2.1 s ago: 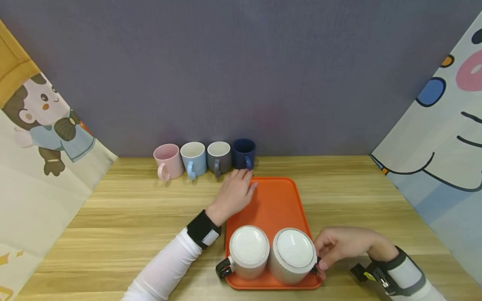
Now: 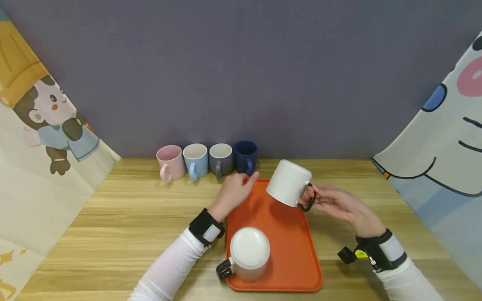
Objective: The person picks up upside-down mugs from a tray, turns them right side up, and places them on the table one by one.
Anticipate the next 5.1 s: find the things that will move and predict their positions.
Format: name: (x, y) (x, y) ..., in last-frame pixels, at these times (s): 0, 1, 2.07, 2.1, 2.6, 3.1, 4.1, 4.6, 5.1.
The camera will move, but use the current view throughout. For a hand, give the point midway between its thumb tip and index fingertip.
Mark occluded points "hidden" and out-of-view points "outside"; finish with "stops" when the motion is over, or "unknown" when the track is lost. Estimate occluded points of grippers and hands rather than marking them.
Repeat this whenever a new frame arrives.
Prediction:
white ribbed mug with black handle: (288, 183) (276, 156) (260, 146) (260, 146) (260, 146) (255, 146) (251, 145) (251, 142) (253, 140)
left hand: (256, 182) (264, 180) (267, 170) (266, 169) (260, 166) (255, 165) (248, 160) (244, 156) (250, 153)
right hand: (315, 192) (298, 163) (279, 155) (279, 155) (269, 156) (266, 160) (257, 169) (252, 167) (263, 173)

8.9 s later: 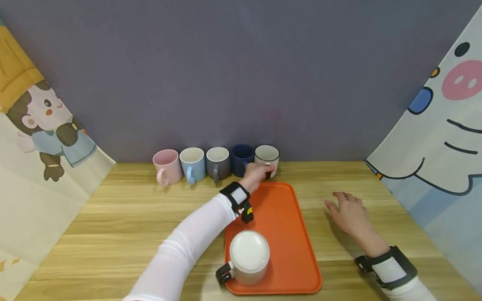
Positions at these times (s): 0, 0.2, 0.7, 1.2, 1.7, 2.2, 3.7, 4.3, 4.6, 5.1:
white ribbed mug with black handle: (249, 258) (249, 258) (249, 258) (249, 258) (249, 258) (249, 258) (250, 256) (250, 256) (251, 254) (249, 230)
left hand: (275, 168) (273, 171) (255, 164) (245, 172) (241, 184) (239, 196) (224, 277) (229, 278) (229, 273) (233, 245)
right hand: (334, 199) (333, 198) (331, 193) (324, 190) (314, 188) (304, 187) (287, 185) unknown

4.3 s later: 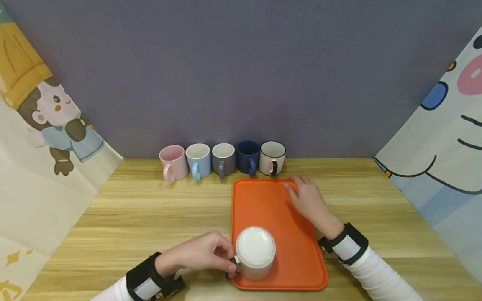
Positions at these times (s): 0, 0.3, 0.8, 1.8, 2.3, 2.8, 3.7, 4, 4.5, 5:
white ribbed mug with black handle: (255, 253) (256, 251) (254, 227) (252, 180) (250, 166) (253, 154) (265, 149) (267, 147) (266, 145) (270, 144)
left hand: (234, 274) (234, 269) (239, 241) (240, 193) (240, 180) (245, 168) (257, 167) (262, 168) stops

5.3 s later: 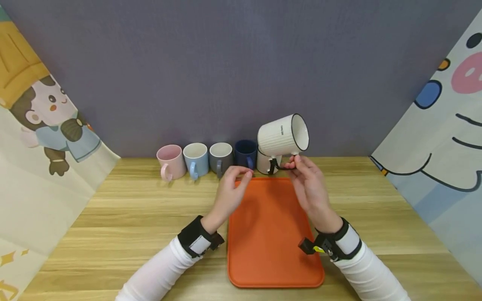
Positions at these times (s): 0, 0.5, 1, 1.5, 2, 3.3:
white ribbed mug with black handle: (282, 135) (291, 137) (298, 141) (304, 145) (302, 150) (294, 157)
left hand: (254, 174) (244, 179) (235, 181) (227, 188) (215, 191) (189, 192)
right hand: (298, 158) (303, 156) (308, 155) (310, 156) (310, 158) (301, 163)

